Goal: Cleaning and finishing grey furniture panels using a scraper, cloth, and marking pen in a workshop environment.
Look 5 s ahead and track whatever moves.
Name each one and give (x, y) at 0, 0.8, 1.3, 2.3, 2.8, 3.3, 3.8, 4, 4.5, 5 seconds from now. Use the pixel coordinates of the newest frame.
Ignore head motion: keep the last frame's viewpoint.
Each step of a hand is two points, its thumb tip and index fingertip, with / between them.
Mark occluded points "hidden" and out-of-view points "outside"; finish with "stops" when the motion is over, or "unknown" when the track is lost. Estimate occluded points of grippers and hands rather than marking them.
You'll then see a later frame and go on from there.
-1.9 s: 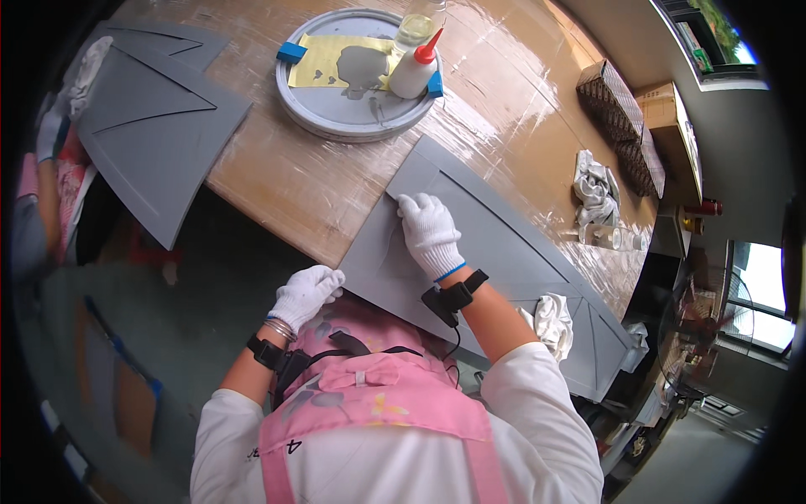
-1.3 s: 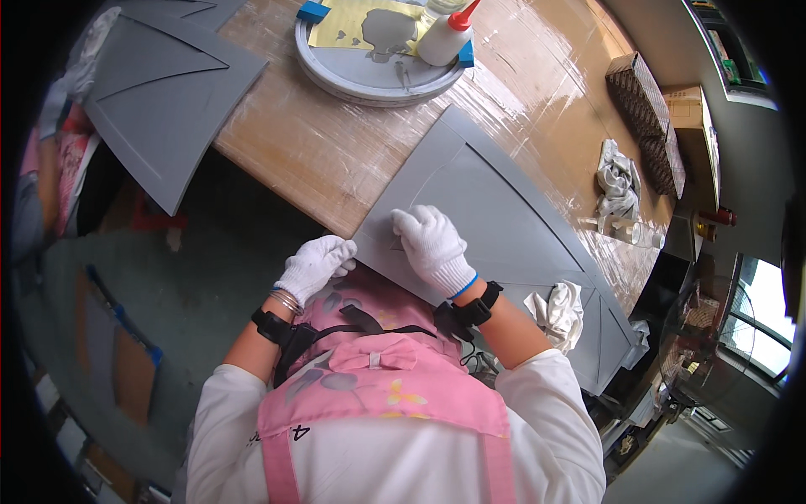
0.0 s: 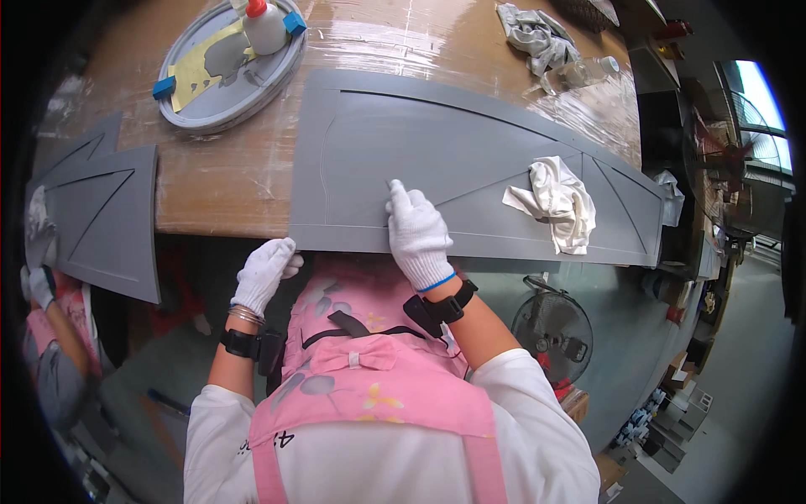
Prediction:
long grey furniture panel: (491, 176) (534, 201) (555, 203) (565, 198) (564, 194) (577, 198) (578, 204) (581, 203) (601, 215) (606, 210)
thin metal scraper blade: (389, 185) (579, 222) (553, 246) (611, 255) (601, 253) (613, 252) (627, 257) (656, 265) stops
white wiping cloth: (557, 204) (560, 202) (533, 180) stops
left hand: (288, 240)/(296, 248) (352, 261)/(346, 243) (469, 229)/(465, 202) (536, 245)/(527, 247) (538, 230)/(527, 241) (546, 244)/(531, 260) (569, 231)/(560, 234) (577, 227)/(567, 225) (576, 243)/(581, 229) (571, 244)/(578, 230)
right hand: (388, 216)/(383, 196) (571, 232)/(573, 231) (557, 257)/(563, 250) (604, 266)/(612, 256) (603, 267)/(610, 255) (610, 265)/(617, 253) (633, 268)/(638, 256) (655, 269)/(652, 267) stops

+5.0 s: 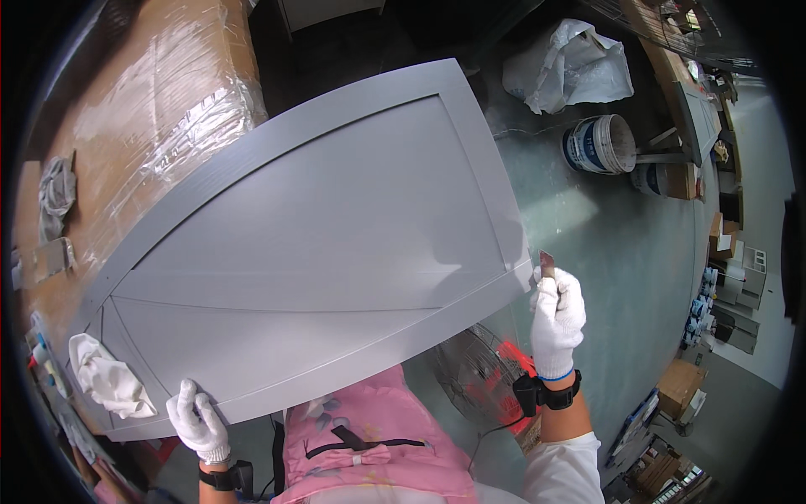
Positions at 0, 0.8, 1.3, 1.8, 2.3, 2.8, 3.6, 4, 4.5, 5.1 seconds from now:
long grey furniture panel: (264, 271) (176, 333) (154, 324) (147, 318) (151, 318) (153, 318) (152, 321) (155, 323) (165, 334) (188, 317)
thin metal scraper blade: (547, 265) (407, 103) hidden hidden hidden hidden hidden hidden (373, 49) (448, 49)
left hand: (198, 397)/(185, 381) (213, 387)/(201, 378) (212, 379)/(207, 368) (212, 367)/(206, 355) (212, 366)/(206, 354) (212, 367)/(206, 356) (211, 370)/(205, 359) (211, 375)/(206, 364) (208, 383)/(201, 378) (203, 380)/(193, 371)
right hand: (547, 282)/(543, 274) (428, 125)/(437, 108) (413, 61)/(416, 54) (403, 64)/(412, 60) (399, 60)/(406, 62) (403, 59)/(408, 60) (405, 59)/(409, 60) (404, 61)/(406, 61) (366, 70)/(376, 66) (443, 65)/(450, 70)

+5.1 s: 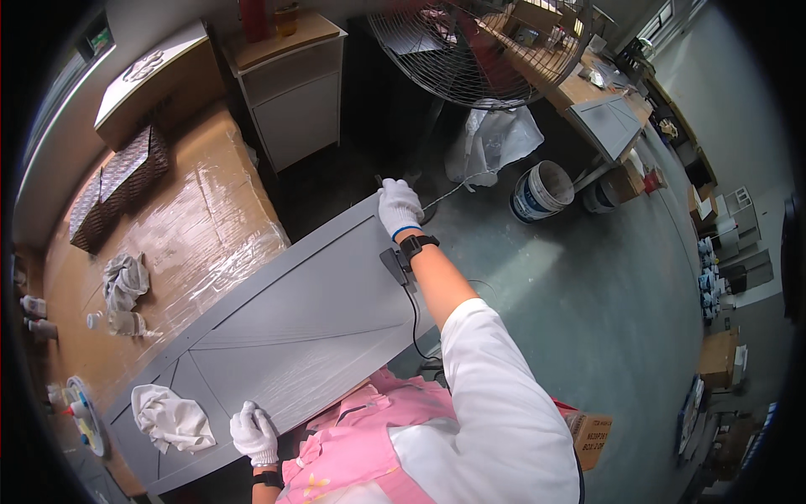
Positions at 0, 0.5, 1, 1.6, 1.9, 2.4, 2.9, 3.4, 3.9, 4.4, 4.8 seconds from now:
thin metal scraper blade: (379, 181) (354, 199) (418, 235) (423, 270) (417, 297) (394, 327) (450, 282) (425, 282) (424, 280) (437, 276) (424, 279)
right hand: (378, 193)/(384, 193) (372, 202)/(377, 200) (428, 241)/(427, 233) (439, 279)/(438, 271) (434, 303)/(434, 291) (420, 323)/(417, 311) (453, 289)/(456, 280) (437, 302)/(434, 286) (433, 298)/(434, 284) (447, 296)/(446, 276) (436, 295)/(432, 277)

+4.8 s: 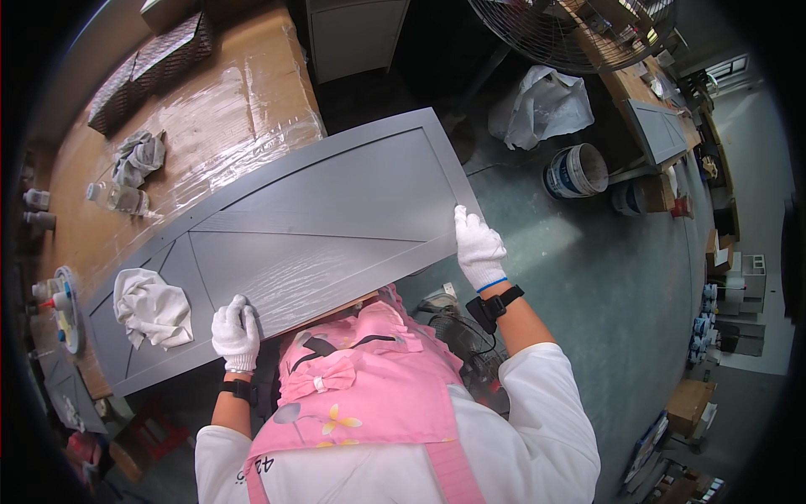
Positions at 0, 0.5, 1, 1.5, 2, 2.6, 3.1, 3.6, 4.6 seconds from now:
thin metal scraper blade: (457, 205) (457, 207) (457, 209) (460, 196) (541, 205) (487, 229) stops
right hand: (465, 226)/(466, 206) (466, 229)/(467, 207) (467, 232)/(467, 210) (475, 192)/(468, 195) (523, 206)/(517, 206) (485, 242)/(492, 228) (494, 236)/(488, 231) stops

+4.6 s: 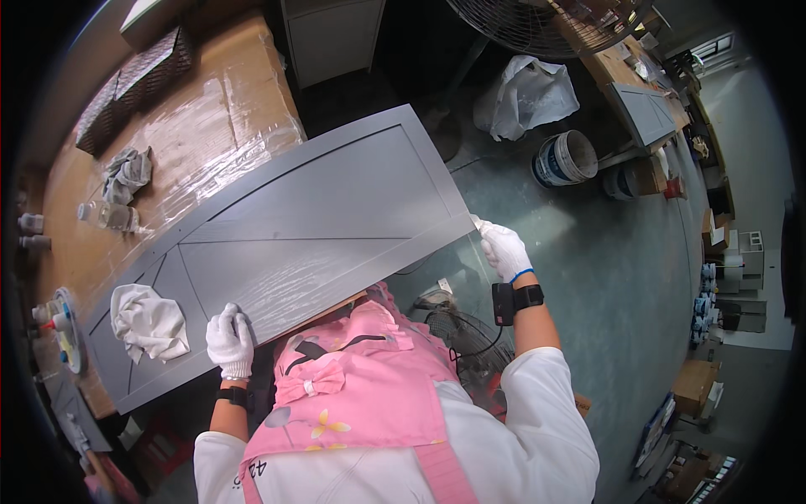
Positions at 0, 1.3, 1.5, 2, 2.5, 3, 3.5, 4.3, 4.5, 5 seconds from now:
long grey furniture panel: (239, 266) (223, 277) (237, 285) (238, 263) (173, 309) (156, 320) stops
thin metal scraper blade: (476, 222) (534, 190) (473, 172) (322, 203) (167, 257) (121, 246) (94, 238) stops
white wiping cloth: (149, 323) (149, 323) (149, 323) (149, 323) (149, 323) (149, 323) (148, 298) (121, 351) (114, 332) (100, 328)
left hand: (238, 317)/(233, 308) (245, 311)/(239, 304) (246, 317)/(238, 308) (215, 379)/(194, 366) (171, 407)/(150, 397) (144, 415)/(128, 413) (124, 389)/(110, 379) stops
right hand: (482, 225)/(475, 226) (520, 192)/(510, 191) (486, 179)/(476, 178) (458, 168)/(450, 171) (167, 267)/(170, 261) (97, 252)/(99, 228) (152, 295)/(148, 276) (127, 357)/(121, 337) (123, 340)/(115, 321) (109, 335)/(97, 319)

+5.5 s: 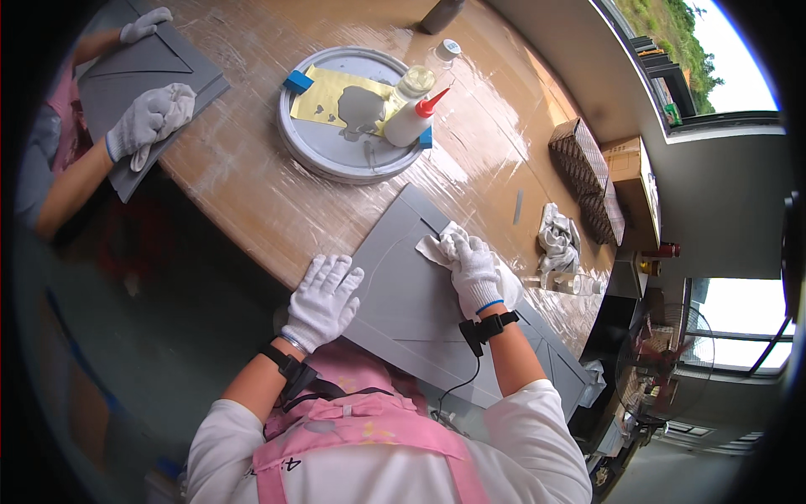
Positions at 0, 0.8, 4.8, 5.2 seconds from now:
white wiping cloth: (460, 256) (511, 364) stops
left hand: (354, 303)/(357, 272) (381, 315)/(379, 278) unknown
right hand: (452, 258)/(452, 233) (415, 277)/(421, 245) (507, 265)/(486, 277) (513, 266)/(491, 278)

